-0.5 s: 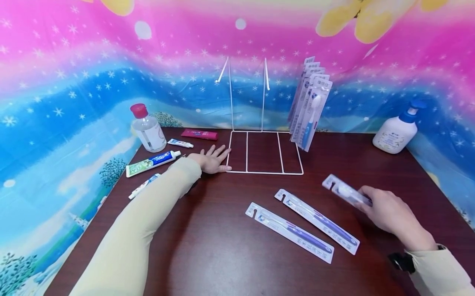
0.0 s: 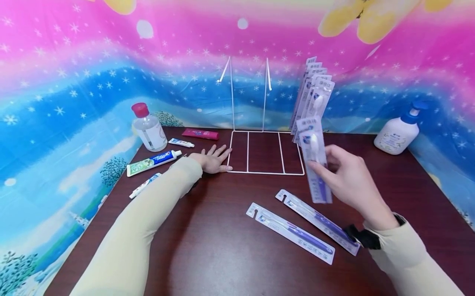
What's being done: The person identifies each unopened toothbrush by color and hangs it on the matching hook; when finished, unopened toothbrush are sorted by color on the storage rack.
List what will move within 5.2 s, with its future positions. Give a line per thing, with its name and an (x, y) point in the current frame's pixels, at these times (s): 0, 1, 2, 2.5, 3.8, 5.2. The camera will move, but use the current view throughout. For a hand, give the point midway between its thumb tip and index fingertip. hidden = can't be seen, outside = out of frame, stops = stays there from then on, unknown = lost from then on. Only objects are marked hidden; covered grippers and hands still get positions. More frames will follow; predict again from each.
packaged purple toothbrush: (315, 160) (274, 123) (266, 94) (264, 92) stops
packaged purple toothbrush: (318, 221) (318, 221) (318, 221) (318, 221) (319, 220) (280, 132)
right hand: (309, 161) (269, 122) (261, 93) (260, 93) (308, 213) (273, 137)

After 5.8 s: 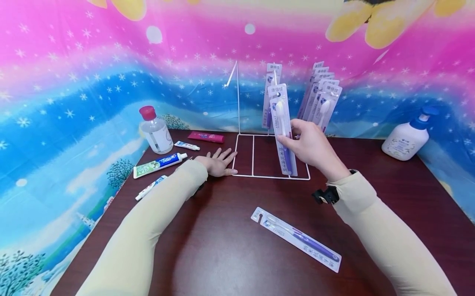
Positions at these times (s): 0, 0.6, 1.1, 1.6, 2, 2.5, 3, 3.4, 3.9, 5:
packaged purple toothbrush: (283, 130) (276, 114) (273, 105) (272, 102) stops
packaged purple toothbrush: (296, 238) (296, 238) (296, 238) (296, 238) (296, 238) (295, 237) (303, 237) (308, 230) (303, 174) hidden
right hand: (275, 131) (268, 115) (266, 108) (268, 113) (272, 159) (276, 228) (290, 231) (303, 231) (294, 178) unknown

